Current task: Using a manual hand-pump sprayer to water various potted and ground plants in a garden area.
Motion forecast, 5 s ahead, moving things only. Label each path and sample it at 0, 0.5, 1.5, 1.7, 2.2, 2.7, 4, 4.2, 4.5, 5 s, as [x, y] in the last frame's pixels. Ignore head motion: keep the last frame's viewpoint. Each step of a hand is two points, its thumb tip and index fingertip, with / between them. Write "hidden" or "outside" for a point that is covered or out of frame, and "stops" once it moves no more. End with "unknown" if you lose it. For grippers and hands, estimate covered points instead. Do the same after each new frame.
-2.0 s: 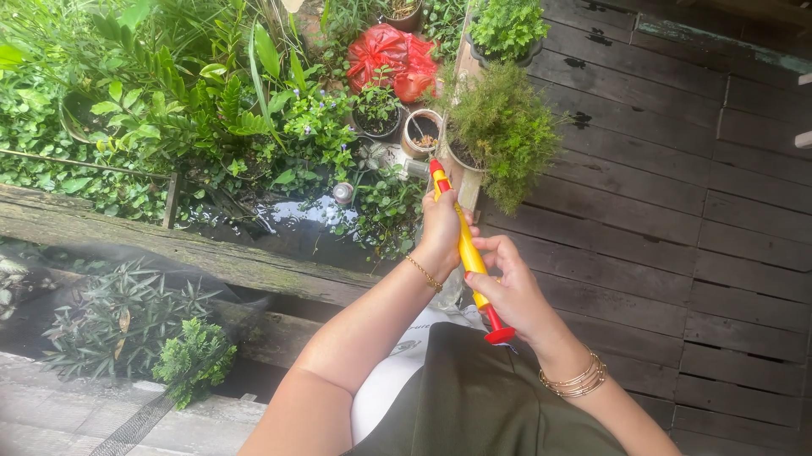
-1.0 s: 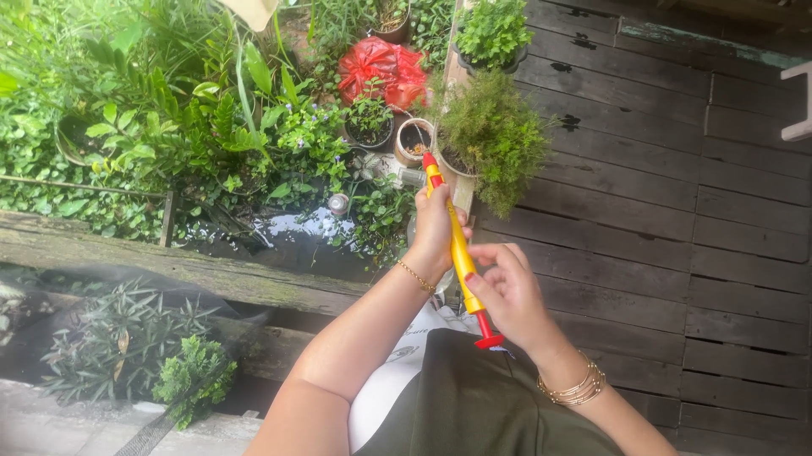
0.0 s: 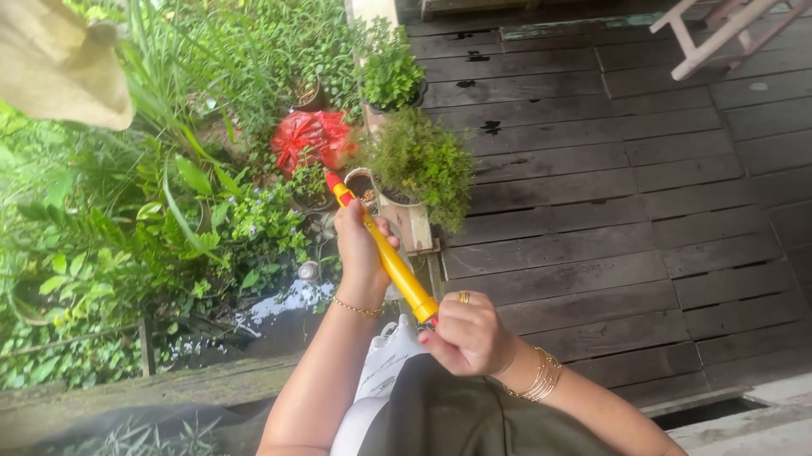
yellow and red pump sprayer with clear bottle: [387, 255] [405, 253] [420, 256] [422, 257] [410, 254] [405, 258] [400, 255] [393, 255] stops
left hand: [355, 203]/[358, 207] [380, 197]/[382, 204] [399, 195]/[401, 205] [400, 197]/[403, 209] [387, 198]/[389, 206] [380, 200]/[383, 209] [373, 200]/[378, 208] [367, 198]/[372, 206] stops
right hand: [425, 337]/[457, 345] [447, 336]/[479, 353] [450, 350]/[483, 369] [447, 344]/[480, 365] [441, 345]/[475, 363] [435, 337]/[468, 355] [431, 333]/[465, 348] [424, 342]/[461, 355] [422, 340]/[456, 350] [422, 326]/[456, 343]

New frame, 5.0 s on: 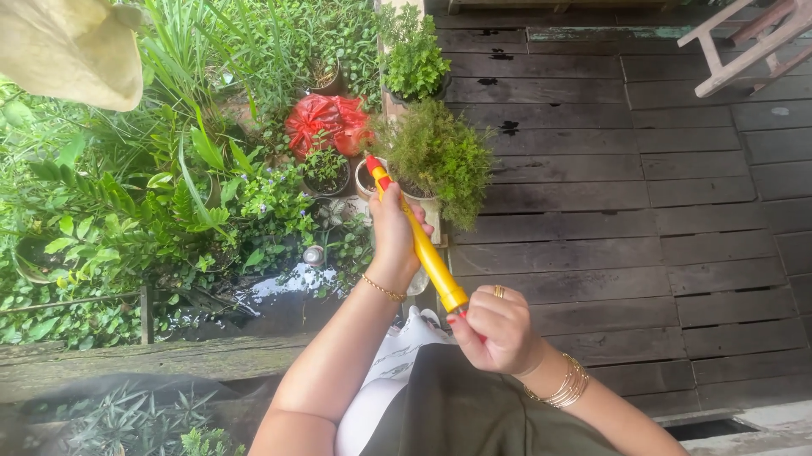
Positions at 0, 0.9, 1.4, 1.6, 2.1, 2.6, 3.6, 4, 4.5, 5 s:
left hand: [395, 186]/[398, 193] [394, 186]/[398, 196] [401, 190]/[403, 197] [397, 187]/[398, 197] [392, 189]/[393, 194] [385, 191]/[387, 194] [378, 189]/[380, 190] [375, 192]/[376, 194] stops
right hand: [455, 316]/[486, 337] [451, 325]/[485, 340] [456, 318]/[487, 335] [456, 326]/[488, 339] [455, 318]/[470, 336] [450, 318]/[475, 337] [448, 308]/[466, 328] stops

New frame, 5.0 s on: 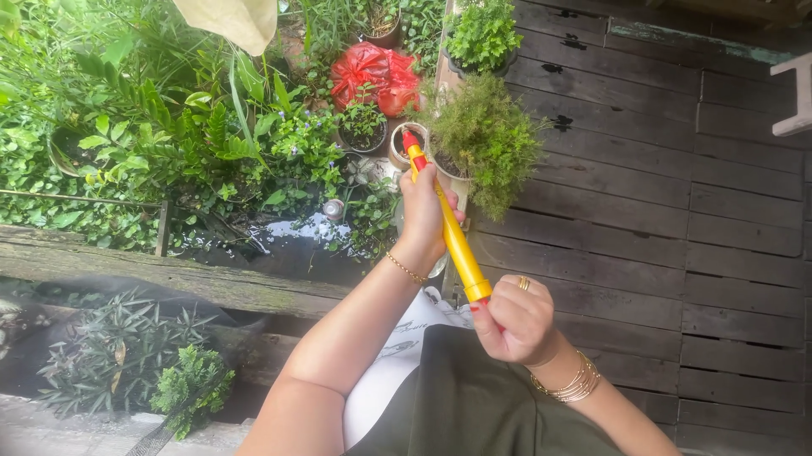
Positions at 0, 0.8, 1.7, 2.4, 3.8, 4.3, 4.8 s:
yellow and red pump sprayer with clear bottle: [450, 227] [434, 226] [422, 242] [405, 244] [407, 235] [408, 235] [421, 242]
left hand: [427, 164]/[424, 168] [407, 167]/[407, 171] [385, 182]/[383, 184] [371, 198]/[368, 199] [375, 189]/[369, 188] [378, 191]/[373, 190] [392, 199]/[389, 200]
right hand: [475, 305]/[489, 325] [476, 309]/[494, 335] [472, 304]/[489, 334] [443, 308]/[429, 290] [440, 303]/[430, 287] [440, 303]/[430, 287] [453, 290]/[440, 287]

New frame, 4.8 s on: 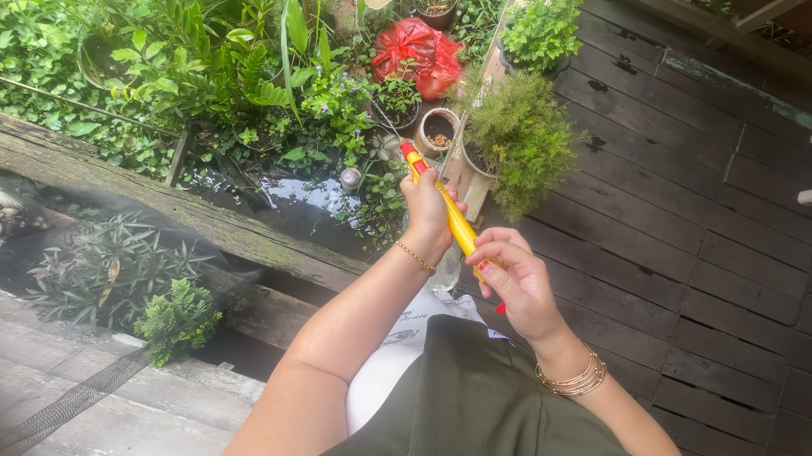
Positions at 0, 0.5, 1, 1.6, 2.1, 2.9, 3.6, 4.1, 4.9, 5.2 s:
yellow and red pump sprayer with clear bottle: [454, 218] [461, 227] [458, 227] [455, 225] [452, 224] [452, 220] [480, 228] [480, 225] [477, 219] [483, 214]
left hand: [430, 170]/[425, 172] [437, 185]/[433, 188] [433, 186]/[429, 189] [428, 184]/[425, 188] [424, 182]/[420, 184] [426, 176]/[422, 179] [460, 188]/[456, 192] [460, 186]/[454, 190] [455, 180]/[450, 184] [465, 161]/[459, 166]
right hand: [485, 267]/[471, 263] [494, 264]/[479, 262] [491, 264]/[478, 264] [487, 264]/[475, 262] [483, 262]/[471, 260] [481, 259]/[470, 257] [505, 264]/[495, 262] [506, 261]/[495, 260] [502, 255]/[492, 254] [500, 262]/[495, 255]

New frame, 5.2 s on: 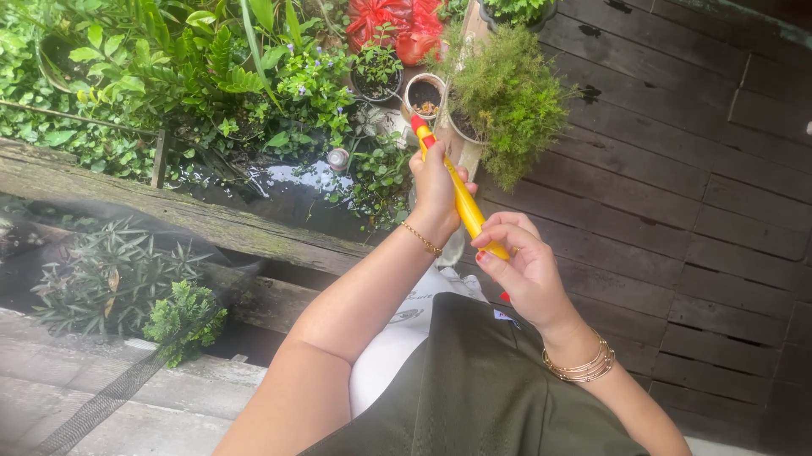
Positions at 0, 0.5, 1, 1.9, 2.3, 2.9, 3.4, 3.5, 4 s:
yellow and red pump sprayer with clear bottle: [462, 200] [469, 198] [500, 222] [617, 219] [589, 207] [532, 178] [509, 172] [507, 170] [501, 168]
left hand: [440, 143]/[435, 148] [457, 125]/[446, 119] [505, 155]/[492, 139] [606, 188]/[561, 171] [577, 182]/[537, 173] [521, 167]/[490, 167] [501, 165]/[475, 166] stops
right hand: [481, 253]/[476, 246] [479, 249]/[487, 225] [492, 255]/[508, 223] [630, 249]/[624, 216] [608, 231]/[598, 204] [552, 194]/[541, 175] [527, 185]/[517, 170] [525, 183]/[516, 169] [520, 180]/[511, 167]

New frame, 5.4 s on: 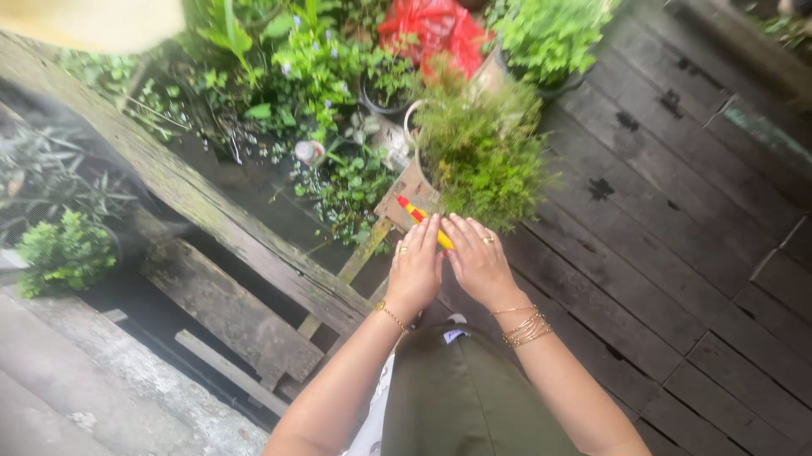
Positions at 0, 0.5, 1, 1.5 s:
left hand: [442, 256]/[437, 217] [433, 323]/[430, 260] [424, 363]/[406, 285] [9, 381]/outside
right hand: [447, 251]/[443, 221] [439, 335]/[437, 279] [437, 366]/[431, 301] outside

